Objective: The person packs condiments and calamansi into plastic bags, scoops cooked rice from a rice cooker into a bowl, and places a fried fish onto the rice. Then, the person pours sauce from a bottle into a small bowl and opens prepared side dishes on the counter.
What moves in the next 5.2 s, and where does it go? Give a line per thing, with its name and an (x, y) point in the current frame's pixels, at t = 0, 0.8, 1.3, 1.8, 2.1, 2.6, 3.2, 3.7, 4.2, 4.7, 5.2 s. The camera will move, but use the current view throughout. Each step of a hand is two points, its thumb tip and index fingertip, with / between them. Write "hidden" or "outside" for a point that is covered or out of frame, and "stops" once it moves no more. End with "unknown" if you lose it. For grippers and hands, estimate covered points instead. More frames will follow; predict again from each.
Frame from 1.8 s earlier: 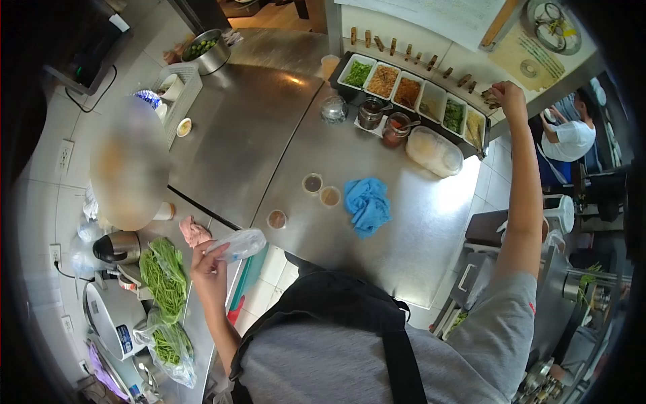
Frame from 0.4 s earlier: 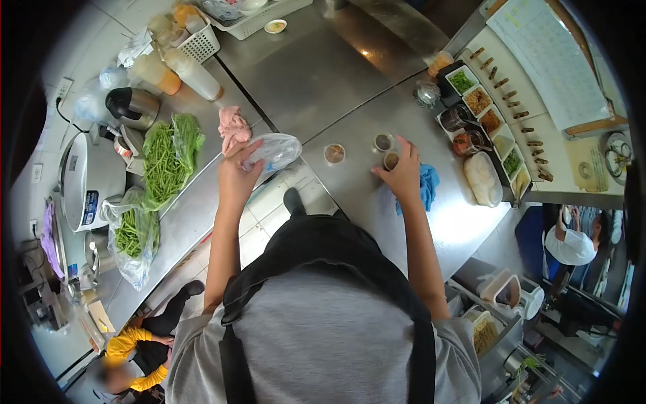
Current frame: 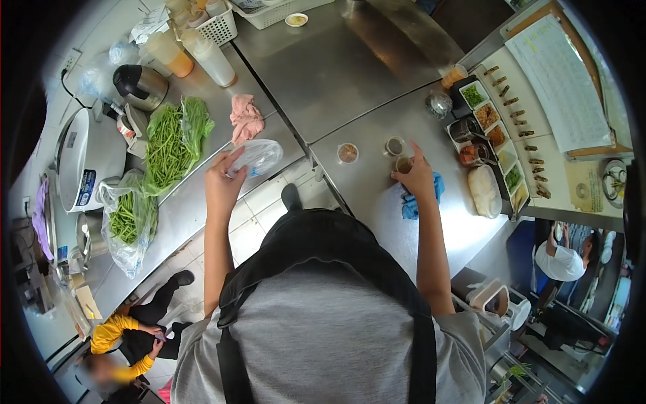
clear plastic bag: (256, 159) (271, 151) (316, 166) (346, 162) (354, 164) (343, 157) (365, 158) (376, 153) (375, 154) (378, 164) (376, 153)
small cup of light brown sauce: (404, 165) (349, 152) (394, 144) (398, 143) (398, 142) (356, 160) (361, 159) (365, 157) stops
small cup of reddish-brown sauce: (347, 154) (347, 154) (389, 147) (392, 144) (392, 144) hidden hidden hidden hidden hidden hidden
left hand: (245, 169)/(242, 148) (258, 160)/(258, 141) (301, 175)/(305, 156) (335, 173)/(336, 152) (343, 173)/(345, 151) (350, 166)/(349, 148) (364, 157)/(360, 138) (362, 156)/(375, 138) (294, 89)/(296, 84) outside outside
right hand: (395, 174)/(413, 141) (344, 163)/(348, 140) (383, 152)/(391, 132) (387, 153)/(396, 126) (385, 151)/(396, 125) (353, 172)/(351, 145) (371, 160)/(370, 155) (374, 154)/(377, 148) (389, 145)/(389, 144) (405, 162)/(408, 164) (397, 151)/(409, 148)

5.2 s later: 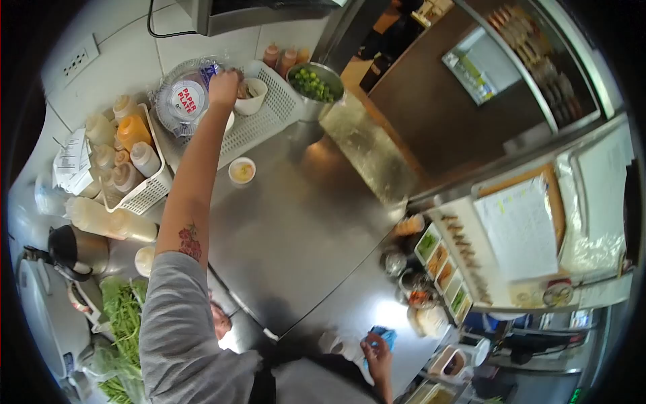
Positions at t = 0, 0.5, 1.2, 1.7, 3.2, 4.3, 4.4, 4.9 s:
clear plastic bag: (342, 345) (333, 341) (337, 345) (333, 341) (334, 334) (340, 328) (339, 328) (340, 320)
red condiment sachet: hidden (250, 82) (250, 72) (346, 240) (332, 326) (337, 323) stops
left hand: (238, 80)/(236, 78) (240, 67)/(238, 66) (249, 67)/(246, 65) (356, 266)/(362, 254) (337, 350)/(344, 343) (335, 341)/(349, 332) (338, 339)/(352, 331) (336, 334)/(354, 321)
right hand: (361, 344)/(370, 335) (355, 351)/(359, 346) (355, 348)/(360, 343) (357, 343)/(361, 344) (362, 349)/(362, 344) (364, 350)/(379, 344) (360, 351)/(371, 346) (355, 336)/(356, 330)

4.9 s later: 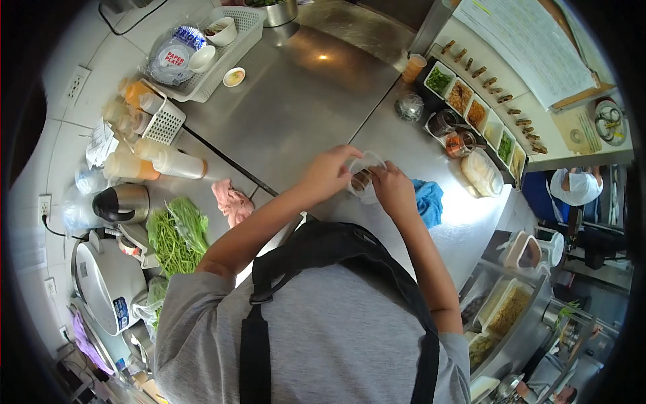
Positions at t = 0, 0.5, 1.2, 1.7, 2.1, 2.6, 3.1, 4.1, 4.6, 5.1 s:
clear plastic bag: (365, 177) (372, 178) (371, 178) (373, 175) (380, 176) (380, 181) (380, 175) (382, 178) (396, 178) (404, 180)
handful of green calamansi: hidden hidden hidden hidden hidden hidden hidden hidden (396, 172) (413, 177)
left hand: (344, 173)/(359, 152) (357, 190)/(359, 172) (356, 181)/(350, 174) (362, 191)/(356, 181) (294, 68)/(289, 58) (280, 3)/outside (281, 2)/(281, 1) outside (399, 183)/(408, 171) (391, 176)/(393, 153)
right hand: (375, 178)/(374, 172) (374, 175)/(374, 172) (373, 182)/(379, 178) (376, 183)/(373, 163) (440, 177)/(429, 174) (394, 172)/(396, 170) (391, 176)/(397, 175) (403, 173)/(406, 175) (407, 171)/(406, 169) (430, 173)/(422, 175)

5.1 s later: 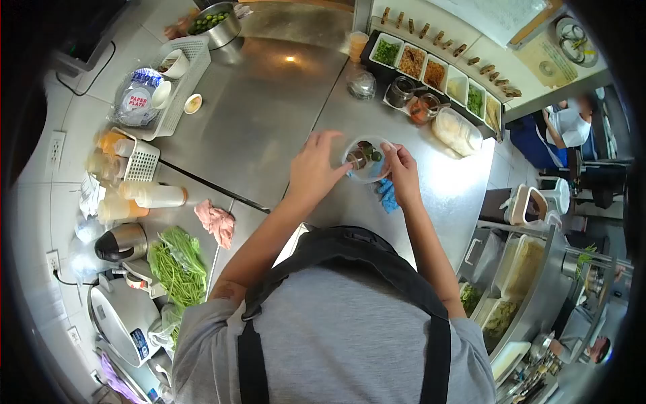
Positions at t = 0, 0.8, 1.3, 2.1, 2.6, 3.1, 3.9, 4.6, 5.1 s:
clear plastic bag: (365, 160) (358, 181) (359, 192) (362, 202) (364, 195) (374, 195) (362, 198) (349, 201) (362, 200)
left hand: (343, 158)/(339, 135) (358, 166)/(346, 143) (351, 208)/(343, 173) (349, 211)/(351, 188) (348, 210)/(349, 181) (355, 202)/(356, 192) (340, 205)/(340, 197) (334, 217)/(333, 196) (359, 227)/(373, 188)
right hand: (387, 145)/(381, 149) (373, 182)/(375, 171) (366, 182)/(364, 174) (349, 220)/(346, 212) (358, 205)/(350, 195) (367, 196)/(363, 193) (364, 195)/(360, 186) (358, 207)/(363, 201) (364, 210)/(360, 198)

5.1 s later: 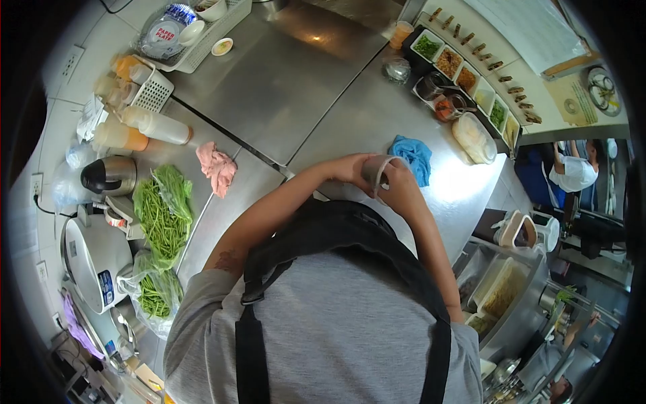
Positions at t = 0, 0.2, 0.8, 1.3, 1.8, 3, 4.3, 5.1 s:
clear plastic bag: (376, 174) (381, 174) (377, 175) (383, 172) (383, 165) (459, 211) (429, 220) (407, 222)
handful of green calamansi: hidden (378, 177) (379, 184) (380, 192) (366, 198) (451, 217) (431, 228) hidden
left hand: (370, 199)/(390, 165) (372, 192)/(391, 167) (379, 184)/(385, 172) (388, 185)/(393, 187) (388, 176)/(376, 194) (470, 215)/(469, 210) (429, 204)/(436, 200) (413, 225)/(413, 216)
right hand: (379, 183)/(378, 169) (385, 186)/(380, 171) (377, 185)/(387, 168) (390, 152)/(392, 145) (487, 106)/(476, 100) (485, 231)/(473, 239) (450, 228)/(452, 219) (419, 220)/(425, 202)

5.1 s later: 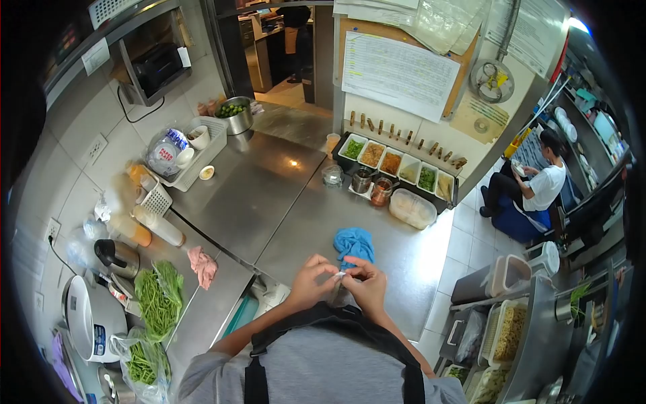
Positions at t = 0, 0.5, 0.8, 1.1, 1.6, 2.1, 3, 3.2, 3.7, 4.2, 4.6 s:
clear plastic bag: (338, 282) (341, 290) (349, 298) (333, 287) (315, 240) (318, 236) (318, 236) (318, 236) (318, 236) hidden hidden
handful of green calamansi: hidden hidden hidden hidden (314, 245) (331, 247) hidden hidden hidden hidden hidden
black swinging door: hidden hidden hidden hidden hidden hidden (435, 140) (435, 140) (435, 140) (480, 90) (455, 69)
left hand: (338, 280)/(338, 273) (337, 283)/(343, 285) (343, 291)/(349, 294) (332, 287)/(336, 284) (311, 238)/(317, 232) (321, 249)/(321, 229) (448, 234)/(448, 221) (491, 220)/(492, 210) (503, 171)/(504, 163) (477, 138)/(471, 126) (460, 119)/(454, 110)
right hand: (344, 276)/(346, 261) (343, 290)/(348, 288) (350, 286)/(355, 285) (342, 283)/(346, 280) (334, 340)/(343, 327) (374, 358)/(375, 352) (495, 311)/(493, 314) (512, 275)/(511, 275) (525, 214)/(523, 212) (485, 106)/(482, 102) (440, 79)/(435, 64)

